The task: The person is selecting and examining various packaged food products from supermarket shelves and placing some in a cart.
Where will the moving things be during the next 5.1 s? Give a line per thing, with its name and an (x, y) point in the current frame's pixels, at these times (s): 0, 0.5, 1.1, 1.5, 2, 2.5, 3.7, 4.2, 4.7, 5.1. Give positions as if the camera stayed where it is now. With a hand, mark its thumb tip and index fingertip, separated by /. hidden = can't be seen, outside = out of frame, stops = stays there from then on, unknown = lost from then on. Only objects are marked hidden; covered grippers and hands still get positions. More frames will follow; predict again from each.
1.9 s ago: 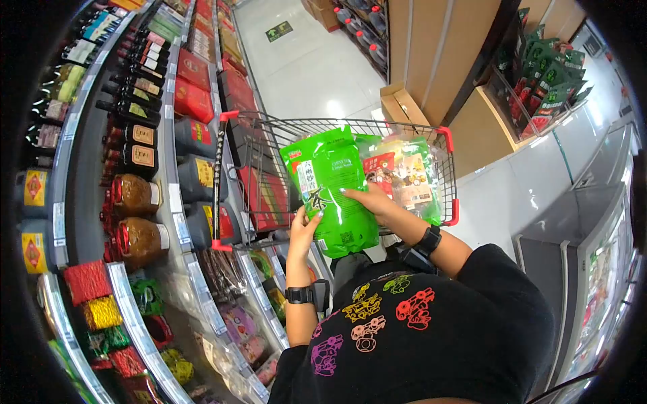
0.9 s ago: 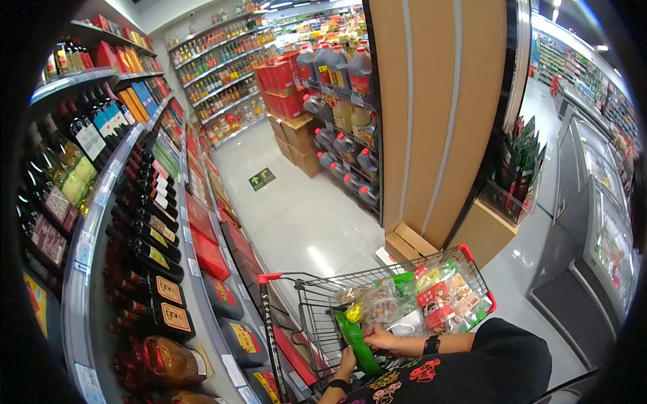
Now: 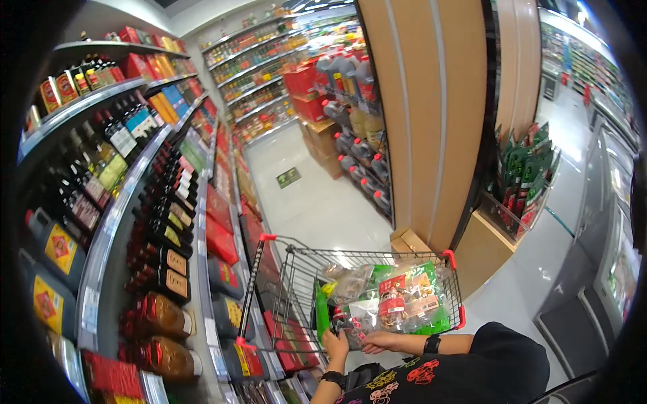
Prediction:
clear pouch with cream label: outside outside outside outside outside (331, 365) (378, 286) (377, 289) (371, 292) (371, 292)
left hand: (342, 331)/(327, 328) (347, 372)/(340, 367) outside outside outside (376, 390)/(368, 384) (385, 315)/(394, 316) (382, 316)/(389, 316) (376, 353)/(386, 346) outside
right hand: (362, 341)/(360, 346) (378, 360)/(377, 365) outside outside outside (385, 362)/(371, 360) (385, 300)/(389, 302) (394, 313)/(399, 311) (436, 327)/(433, 331) (371, 400)/outside

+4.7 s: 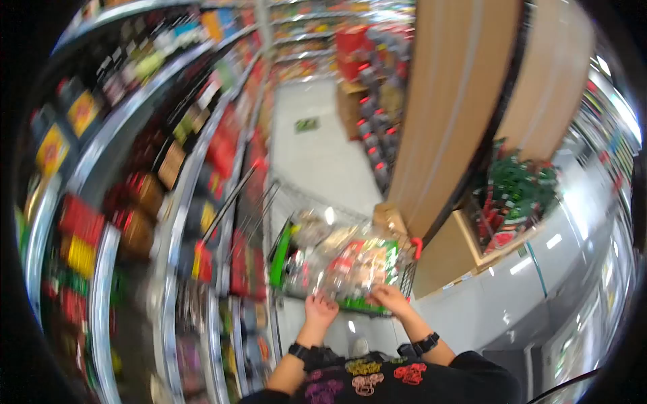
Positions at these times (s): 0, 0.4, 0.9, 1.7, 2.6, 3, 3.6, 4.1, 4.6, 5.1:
clear pouch with cream label: (156, 391) (156, 391) (156, 391) (157, 392) (177, 355) (206, 339) (256, 323) (272, 304) (321, 281) (318, 246)
left hand: (311, 295)/(322, 291) (238, 357)/(245, 352) outside outside (191, 400)/(196, 397) (210, 391)/(216, 386) (248, 377)/(254, 371) (277, 361)/(276, 351) (322, 323)/(327, 320) (308, 277)/(309, 274)
right hand: (373, 293)/(369, 295) (283, 331)/(280, 335) (181, 390)/(186, 397) (169, 396)/(175, 403) (215, 378)/(209, 378) (248, 376)/(240, 367) (289, 373)/(282, 357) (307, 350)/(301, 340) (349, 307)/(347, 301) (338, 267)/(336, 269)

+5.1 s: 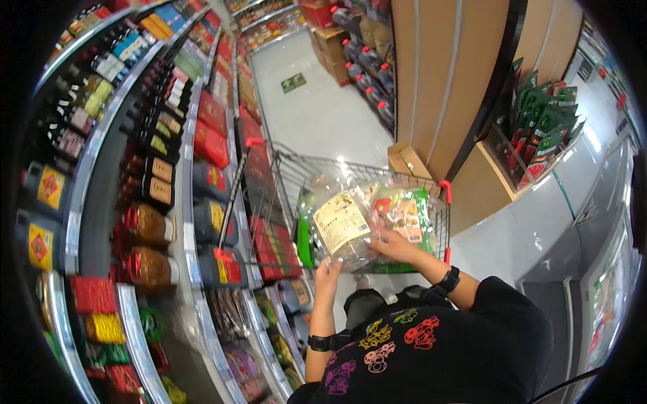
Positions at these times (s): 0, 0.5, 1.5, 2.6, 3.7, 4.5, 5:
clear pouch with cream label: (341, 220) (341, 195) (335, 192) stops
clear chrysanthemum tea pouch with peach label: (189, 323) (189, 323) (189, 323) (199, 326) (234, 337) (368, 379) outside
left hand: (339, 261)/(340, 256) (315, 204)/(320, 214) (363, 318)/(361, 307) (230, 372)/(219, 359) (208, 361)/(209, 342) outside/(346, 402) outside
right hand: (370, 243)/(368, 245) (345, 200)/(344, 214) (355, 284)/(356, 287) (211, 340)/(210, 342) (248, 347)/(240, 345) (401, 356)/(388, 362) outside

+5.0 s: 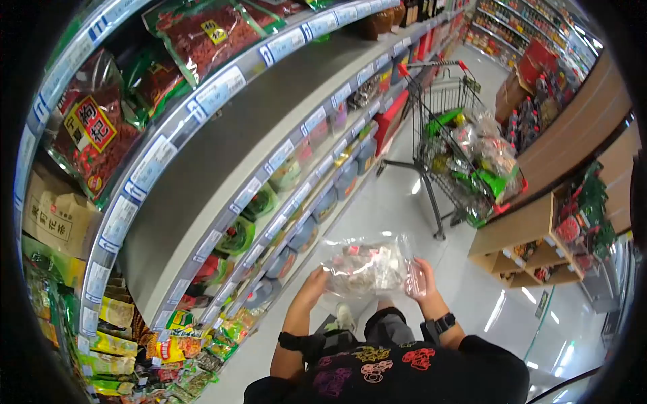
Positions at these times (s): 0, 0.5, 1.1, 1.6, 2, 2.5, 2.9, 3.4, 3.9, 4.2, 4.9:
clear chrysanthemum tea pouch with peach label: (368, 267) (362, 289) (374, 287) (438, 251) (520, 220) (541, 197) (515, 156) (488, 91) (512, 87) (512, 92) (458, 107)
left hand: (327, 270)/(333, 265) (308, 283)/(313, 285) (322, 306)/(325, 276) (417, 267)/(420, 240) (484, 245)/(505, 228) (517, 216)/(531, 190) (503, 176)/(502, 173) (481, 98)/(481, 99) (504, 91)/(504, 96) (505, 97)/(505, 100) (473, 129)/(458, 131)
right hand: (419, 261)/(409, 264) (418, 288)/(411, 288) (431, 282)/(430, 293) (459, 250)/(457, 247) (531, 239)/(516, 219) (546, 222)/(540, 202) (529, 172)/(522, 159) (499, 108)/(497, 108) (511, 106)/(512, 107) (513, 114)/(513, 112) (483, 126)/(474, 119)

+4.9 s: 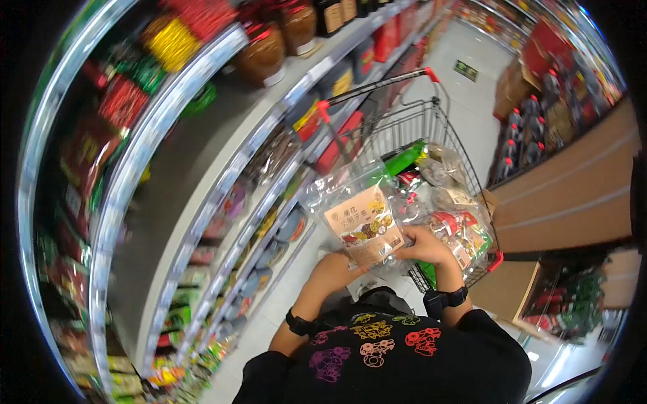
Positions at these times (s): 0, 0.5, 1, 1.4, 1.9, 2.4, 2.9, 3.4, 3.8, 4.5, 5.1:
clear chrysanthemum tea pouch with peach label: (361, 219) (243, 237) (180, 265) (175, 269) (165, 270) stops
clear ginger tea pouch with red label: (453, 224) (453, 224) (453, 224) (453, 224) (453, 224) (453, 224) (453, 224) (446, 226) (458, 231) (465, 250) (282, 270)
left hand: (371, 268)/(355, 257) (239, 293)/(243, 285) (164, 298)/(176, 291) (166, 304)/(171, 288) (167, 308)/(170, 288) (242, 269)/(247, 261) (410, 256)/(410, 250) (432, 223)/(426, 219) (438, 235)/(434, 235) (442, 289)/(436, 282) (270, 321)/(259, 319)
right hand: (397, 257)/(389, 237) (267, 278)/(260, 264) (182, 278)/(183, 274) (170, 281)/(169, 278) (176, 292)/(173, 280) (283, 259)/(262, 257) (454, 268)/(451, 263) (457, 248)/(453, 248) (466, 250)/(463, 255) (489, 294)/(486, 288) (323, 308)/(328, 300)

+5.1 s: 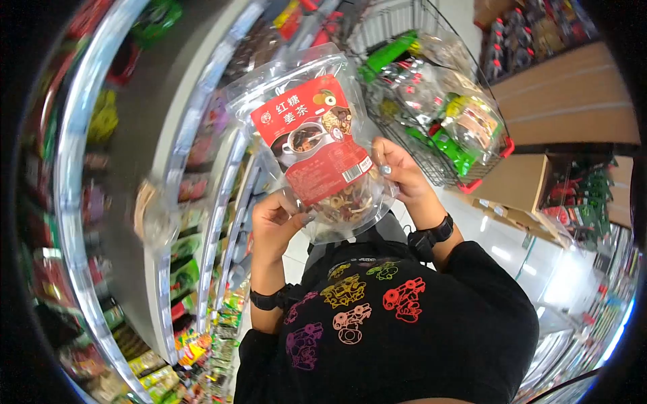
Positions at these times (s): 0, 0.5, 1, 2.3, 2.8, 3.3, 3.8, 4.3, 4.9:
clear pouch with cream label: (452, 83) (452, 83) (452, 83) (452, 83) (452, 83) (447, 88) (448, 92) (481, 90) (400, 48)
clear ginger tea pouch with red label: (313, 141) (210, 160) (176, 89) (173, 100) stops
left hand: (312, 215)/(295, 218) (225, 248)/(215, 231) (180, 132)/(173, 125) (266, 177)/(270, 181) (388, 93)/(394, 98) (434, 72)/(423, 84) (440, 70)/(438, 85) (489, 82)/(488, 81) (423, 84)/(412, 68)
right hand: (386, 171)/(385, 164) (276, 165)/(280, 156) (210, 58)/(207, 58) (303, 163)/(303, 156) (445, 99)/(445, 104) (469, 95)/(460, 101) (471, 93)/(470, 95) (519, 115)/(521, 121) (452, 80)/(438, 56)

